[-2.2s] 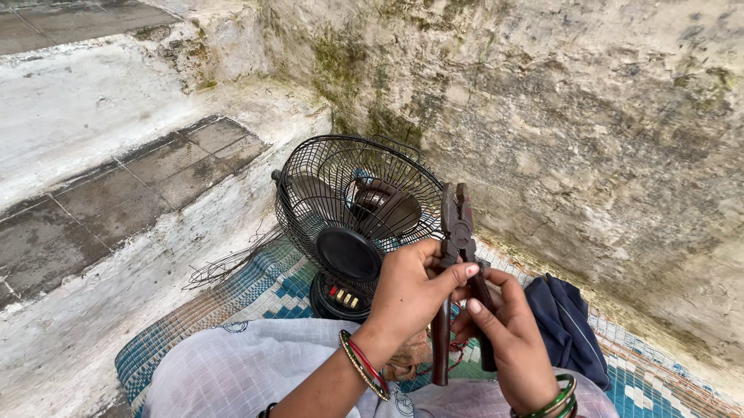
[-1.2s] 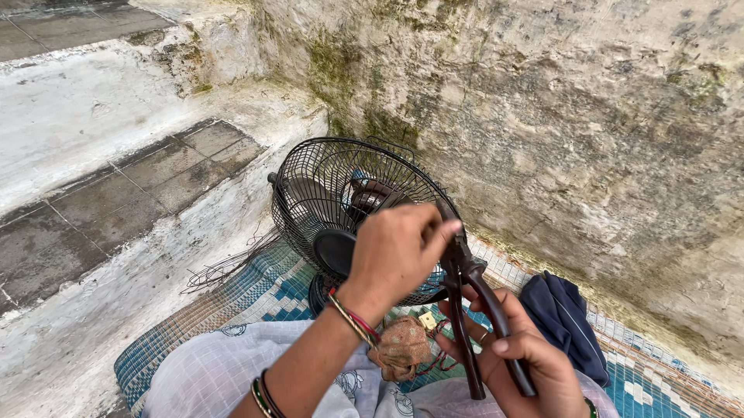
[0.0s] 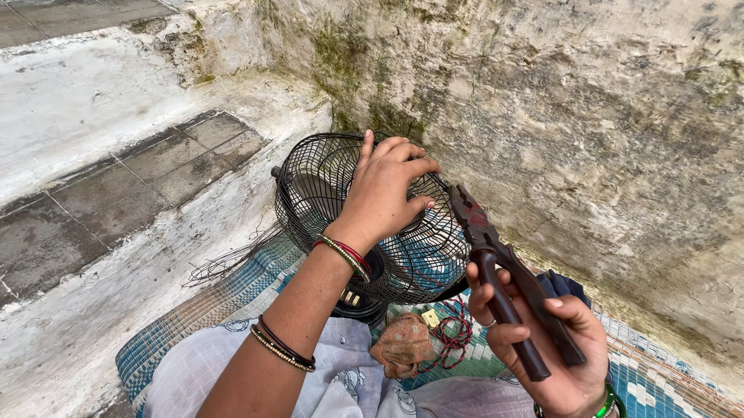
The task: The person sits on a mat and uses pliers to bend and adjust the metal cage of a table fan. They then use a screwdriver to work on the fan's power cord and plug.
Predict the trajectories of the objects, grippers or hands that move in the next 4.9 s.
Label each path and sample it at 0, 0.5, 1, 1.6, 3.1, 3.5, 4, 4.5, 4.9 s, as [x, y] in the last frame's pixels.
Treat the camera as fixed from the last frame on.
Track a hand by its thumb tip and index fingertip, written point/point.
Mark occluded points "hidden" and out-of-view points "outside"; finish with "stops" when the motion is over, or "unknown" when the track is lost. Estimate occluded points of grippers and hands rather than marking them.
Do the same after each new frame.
dark-handled pliers: [500, 267] [510, 263] [537, 236] [538, 162] [506, 263] [489, 266] [493, 268] [476, 272] [467, 269]
right hand: [554, 303]/[488, 262] [548, 286]/[492, 261] [583, 266]/[533, 224] [601, 135]/[517, 152] [555, 319]/[495, 260] [531, 308]/[477, 270] [535, 299]/[483, 274] [501, 312]/[452, 293] [495, 319]/[465, 286]

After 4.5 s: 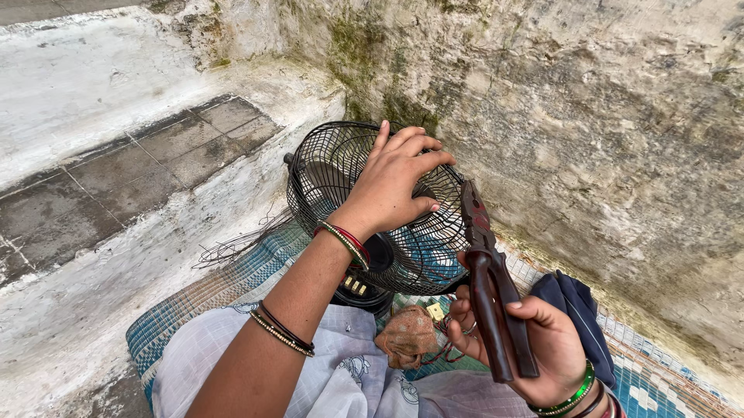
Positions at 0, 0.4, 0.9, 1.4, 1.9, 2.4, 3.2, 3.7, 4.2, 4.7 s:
dark-handled pliers: [486, 265] [477, 261] [482, 258] [489, 261] [537, 244] [560, 178] [565, 192] [555, 242] [569, 232] [560, 237]
right hand: [510, 304]/[460, 284] [502, 312]/[474, 278] [526, 278]/[478, 271] [502, 295]/[474, 268] [558, 307]/[529, 260] [616, 182]/[589, 177] [607, 195]/[597, 186] [585, 297]/[564, 261] [579, 265]/[582, 261] [573, 283]/[556, 246]

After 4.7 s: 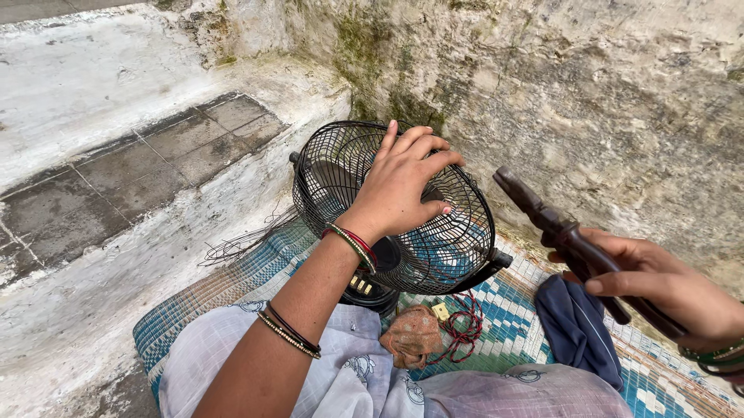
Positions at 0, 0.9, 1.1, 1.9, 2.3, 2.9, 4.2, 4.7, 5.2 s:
dark-handled pliers: [570, 238] [562, 187] [560, 164] [561, 154] [559, 151] [567, 192] [561, 152] [560, 158] [568, 167]
right hand: [583, 285]/[565, 246] [619, 236]/[603, 210] [638, 201]/[625, 177] [650, 162]/[636, 159] [640, 167]/[623, 159] [620, 227]/[626, 211] [648, 188]/[609, 160] [649, 179]/[618, 170] [655, 181]/[628, 176]

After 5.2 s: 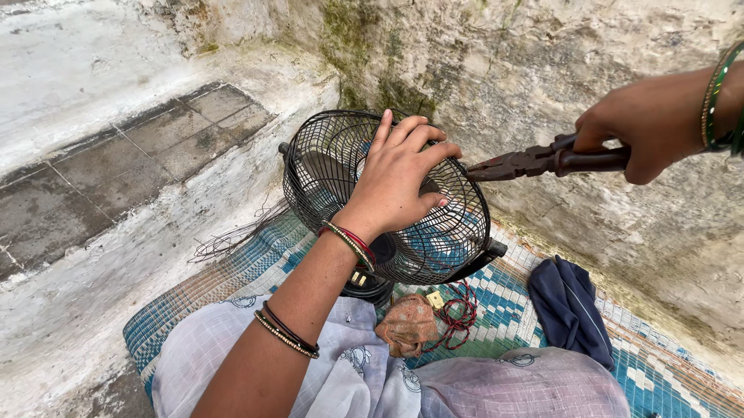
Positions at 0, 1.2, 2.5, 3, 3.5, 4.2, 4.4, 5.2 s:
dark-handled pliers: [564, 156] [516, 286] [530, 316] [530, 316] [530, 316] [530, 316] hidden hidden
black table fan: [384, 207] [402, 204] [398, 221] [394, 221] [392, 213] [407, 212] [422, 215] [403, 226]
left hand: [447, 203]/[460, 150] [448, 207]/[461, 157] [448, 197]/[461, 148] [466, 224]/[486, 152] [408, 138]/[409, 105] [377, 183]/[322, 160] [379, 184]/[325, 164] [363, 181]/[367, 161]
right hand: [648, 167]/[621, 162] [507, 305]/[522, 301] [511, 231]/[511, 233] [504, 225]/[502, 229] [512, 230]/[510, 231] [517, 174]/[516, 175] [554, 185]/[557, 188] [395, 183]/[399, 177]

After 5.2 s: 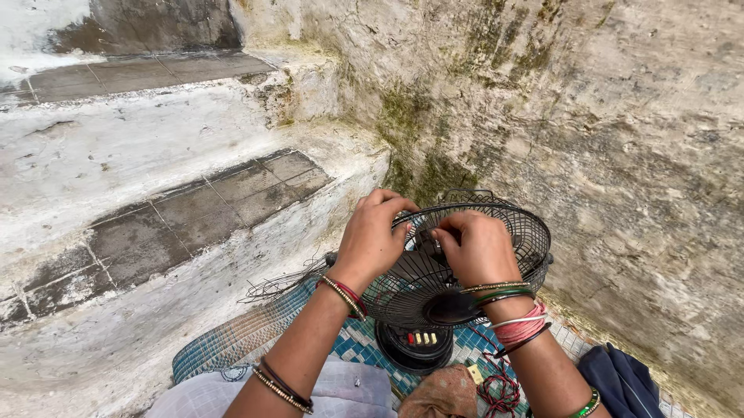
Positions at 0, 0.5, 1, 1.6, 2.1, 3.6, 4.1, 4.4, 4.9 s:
left hand: [410, 228]/[414, 212] [412, 230]/[415, 206] [415, 218]/[419, 207] [425, 229]/[421, 207] [424, 211]/[421, 205] [425, 208]/[423, 203] [424, 208]/[422, 208] [426, 208]/[424, 209] [430, 207]/[434, 209]
right hand: [437, 232]/[441, 227] [437, 217]/[446, 219] [426, 224]/[437, 225] [432, 228]/[431, 220] [430, 228]/[432, 218] [436, 216]/[438, 213] [436, 208]/[441, 206] [439, 198]/[444, 197] [428, 198]/[430, 196]

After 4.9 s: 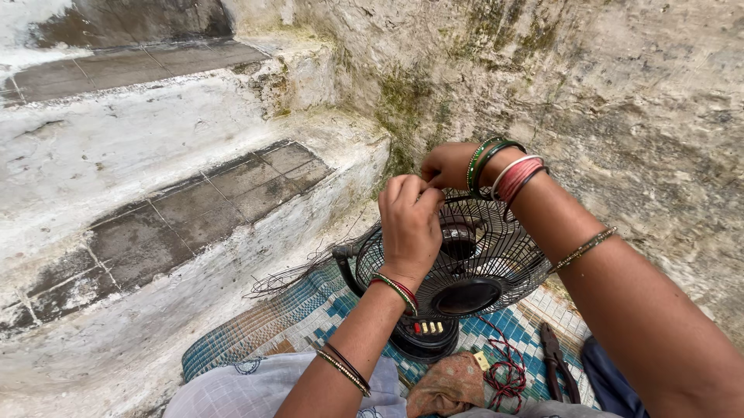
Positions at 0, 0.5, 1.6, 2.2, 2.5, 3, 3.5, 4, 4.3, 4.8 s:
dark-handled pliers: [555, 363] [555, 363] [548, 356] [553, 359] [589, 334] [526, 326] [467, 282] [465, 293] [458, 290] [455, 285]
left hand: [435, 198]/[439, 200] [428, 210]/[426, 191] [421, 204]/[423, 199] [431, 204]/[430, 194] [429, 204]/[429, 194] [431, 207]/[429, 198] [427, 210]/[429, 201] [421, 214]/[427, 200] [429, 208]/[427, 201] [422, 213]/[425, 200]
right hand: [431, 189]/[433, 186] [470, 183]/[461, 170] [531, 295]/[531, 302] [554, 335]/[550, 343] [574, 337]/[575, 333] [564, 400]/[513, 350] [492, 324]/[492, 326] [496, 346]/[451, 300] [487, 342]/[442, 296] [483, 336]/[443, 287]

